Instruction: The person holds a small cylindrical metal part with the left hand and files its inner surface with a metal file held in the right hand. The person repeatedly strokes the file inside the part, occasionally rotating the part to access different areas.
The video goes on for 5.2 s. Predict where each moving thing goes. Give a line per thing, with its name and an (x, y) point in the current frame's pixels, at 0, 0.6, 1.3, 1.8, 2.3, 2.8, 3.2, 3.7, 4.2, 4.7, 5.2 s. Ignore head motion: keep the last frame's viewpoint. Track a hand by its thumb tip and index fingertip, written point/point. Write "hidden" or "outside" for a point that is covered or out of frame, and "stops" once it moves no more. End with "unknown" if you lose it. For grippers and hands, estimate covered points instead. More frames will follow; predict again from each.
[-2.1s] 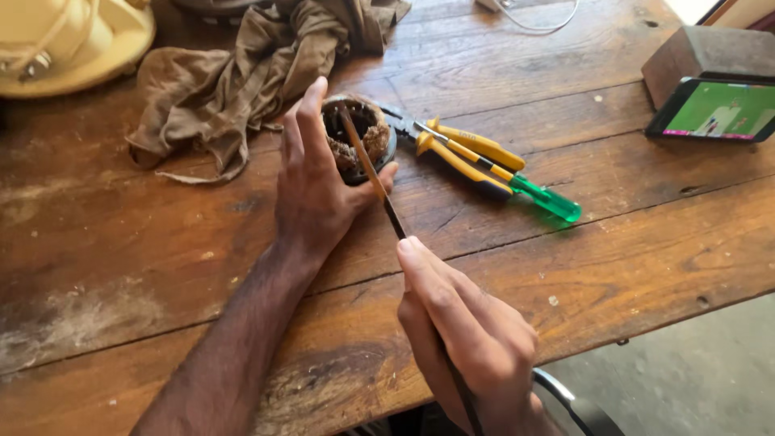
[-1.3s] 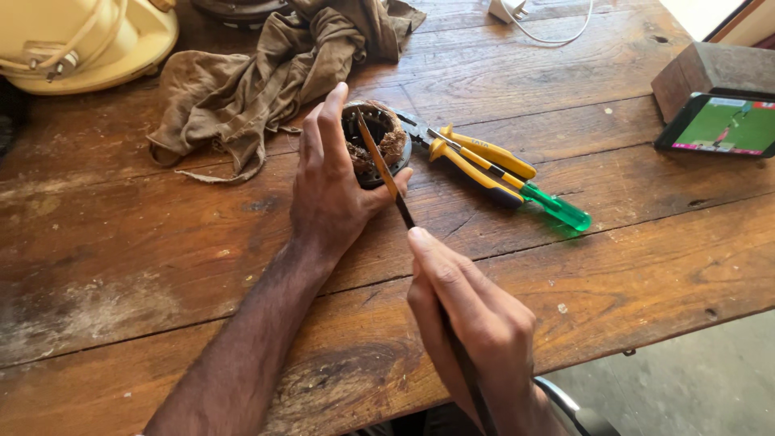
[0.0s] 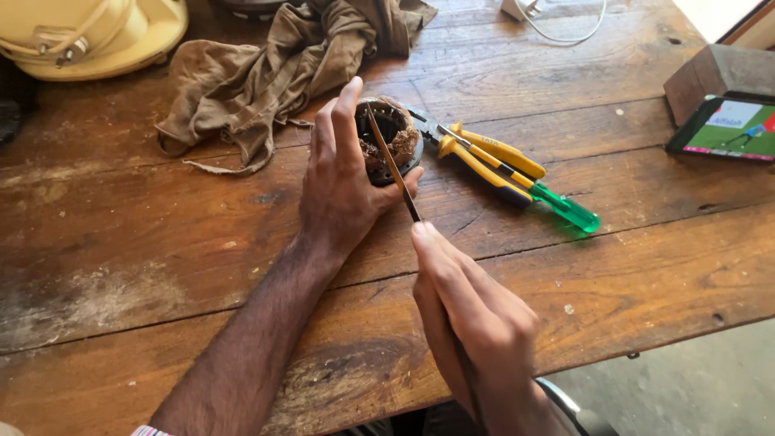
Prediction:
black and yellow hacksaw blade: (431, 256) (419, 246) (416, 251) (413, 251) (413, 250) (418, 248) (412, 252) (402, 253) (403, 246) stops
cylindrical motor stator with copper windings: (385, 142) (373, 141) (365, 143) (364, 145) (364, 146) (364, 143) (365, 146) (369, 147) (373, 150) stops
left hand: (424, 175)/(352, 79) (414, 172)/(343, 83) (405, 176)/(338, 96) (403, 176)/(338, 97) (402, 175)/(339, 99) (403, 183)/(337, 93) (409, 180)/(337, 97) (406, 178)/(342, 101) (410, 181)/(349, 102) stops
right hand: (427, 259)/(425, 220) (415, 250)/(413, 214) (417, 259)/(429, 229) (411, 260)/(425, 230) (409, 259)/(423, 230) (427, 259)/(434, 237) (416, 259)/(418, 239) (397, 256)/(395, 224) (395, 254)/(394, 214) (403, 269)/(400, 230) (399, 262)/(399, 226)

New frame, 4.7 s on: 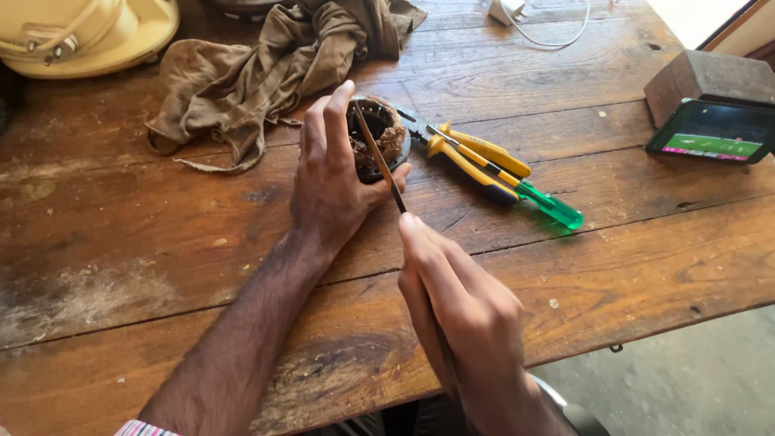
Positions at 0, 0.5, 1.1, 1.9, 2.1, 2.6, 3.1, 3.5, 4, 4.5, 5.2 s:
left hand: (413, 174)/(346, 84) (413, 175)/(345, 86) (409, 172)/(348, 89) (413, 172)/(347, 87) (412, 173)/(348, 88) (411, 172)/(347, 92) (414, 176)/(343, 89) (410, 174)/(345, 94) (411, 177)/(347, 101) (410, 182)/(344, 99) (407, 187)/(350, 104)
right hand: (413, 269)/(411, 224) (408, 261)/(408, 219) (406, 264)/(407, 231) (416, 259)/(435, 218) (418, 259)/(438, 218) (413, 261)/(425, 226) (431, 258)/(437, 231) (412, 257)/(415, 222) (417, 263)/(421, 222) (411, 260)/(414, 222) (409, 263)/(417, 237)

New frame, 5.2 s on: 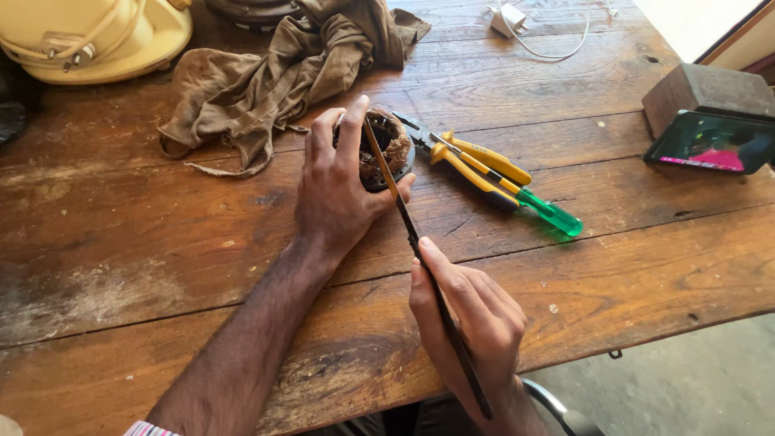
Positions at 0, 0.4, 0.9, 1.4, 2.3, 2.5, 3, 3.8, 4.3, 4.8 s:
black and yellow hacksaw blade: (418, 253) (424, 251) (429, 249) (423, 251) (432, 248) (432, 247) stops
right hand: (422, 267)/(432, 238) (423, 273)/(443, 245) (436, 274)/(453, 258) (429, 277)/(438, 246) (443, 275)/(448, 246) (441, 276)/(446, 247) (435, 279)/(446, 248) (437, 280)/(447, 248) (434, 281)/(441, 248) (440, 291)/(444, 256)

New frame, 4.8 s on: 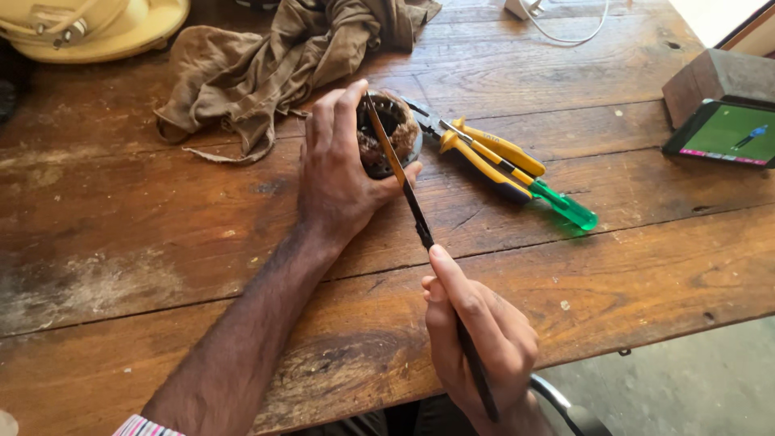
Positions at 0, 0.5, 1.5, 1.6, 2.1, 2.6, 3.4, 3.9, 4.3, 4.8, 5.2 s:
black and yellow hacksaw blade: (427, 240) (436, 241) (437, 246) (436, 245) (437, 246) (442, 258) (446, 261) (448, 263) (446, 262) (443, 256) (443, 249)
left hand: (422, 171)/(359, 83) (427, 171)/(363, 83) (425, 168)/(368, 89) (425, 170)/(368, 89) (422, 173)/(373, 88) (425, 170)/(381, 101) (425, 168)/(381, 108) (424, 170)/(379, 112) (425, 171)/(379, 110) (426, 172)/(374, 105) (427, 170)/(367, 97)
right hand: (441, 285)/(446, 249) (449, 279)/(457, 250) (448, 279)/(458, 239) (447, 278)/(458, 241) (447, 281)/(457, 245) (453, 291)/(462, 259) (458, 293)/(468, 263) (463, 296)/(472, 270) (460, 297)/(471, 269) (452, 274)/(459, 242) (463, 287)/(470, 257)

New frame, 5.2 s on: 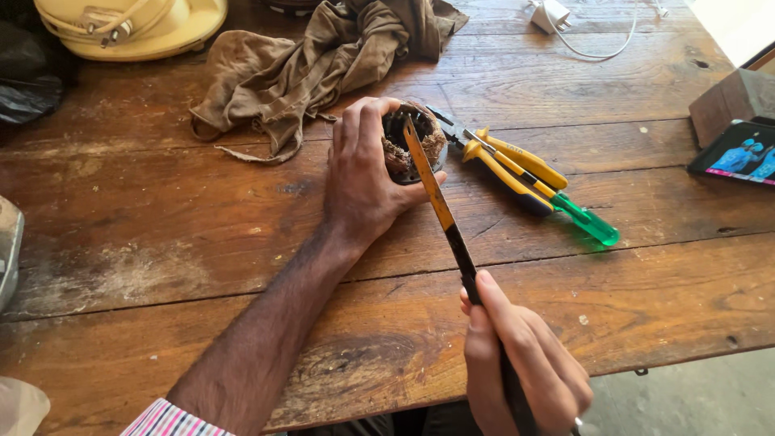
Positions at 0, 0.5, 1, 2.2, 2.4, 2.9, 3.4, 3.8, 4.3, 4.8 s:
black and yellow hacksaw blade: (464, 263) (457, 259) (465, 260) (474, 278) (459, 269) (463, 265) (465, 265) (469, 274) (469, 271) (468, 280)
left hand: (448, 181)/(393, 107) (448, 180)/(394, 105) (454, 184)/(395, 99) (455, 180)/(397, 90) (452, 187)/(396, 96) (452, 184)/(398, 97) (455, 183)/(403, 100) (456, 188)/(399, 104) (454, 189)/(394, 100) (453, 188)/(392, 98)
right hand: (483, 303)/(492, 273) (461, 278)/(470, 238) (466, 281)/(477, 236) (471, 294)/(485, 257) (462, 290)/(472, 258) (465, 287)/(477, 254) (467, 286)/(481, 253) (473, 291)/(485, 266) (463, 278)/(477, 244) (463, 296)/(477, 262)

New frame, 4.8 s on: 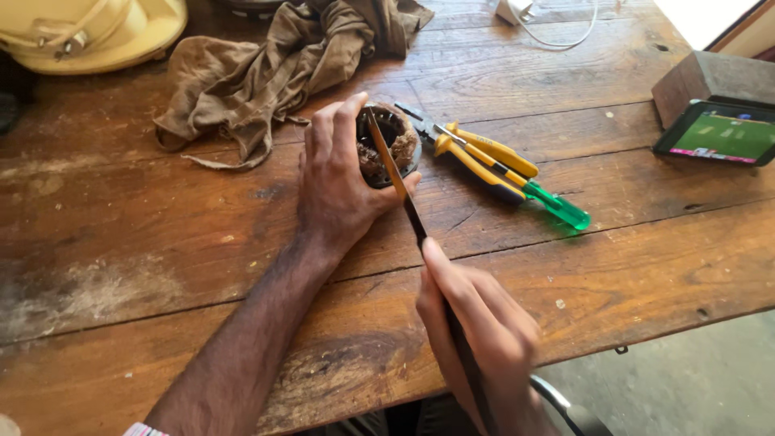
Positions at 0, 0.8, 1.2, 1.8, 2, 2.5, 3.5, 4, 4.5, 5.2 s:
black and yellow hacksaw blade: (430, 258) (426, 255) (429, 259) (431, 253) (427, 254) (427, 249) (428, 248) (481, 239) (473, 237) (472, 242)
left hand: (420, 177)/(355, 95) (420, 180)/(366, 99) (420, 180)/(367, 102) (421, 180)/(364, 98) (419, 180)/(361, 97) (422, 177)/(357, 94) (422, 178)/(356, 91) (419, 164)/(373, 128) (418, 161)/(386, 152) (416, 162)/(389, 148)
right hand: (428, 274)/(436, 240) (427, 277)/(438, 249) (432, 277)/(440, 252) (433, 270)/(454, 238) (431, 274)/(441, 240) (433, 271)/(440, 234) (434, 264)/(444, 232) (481, 278)/(504, 242) (476, 275)/(491, 240) (474, 272)/(487, 239)

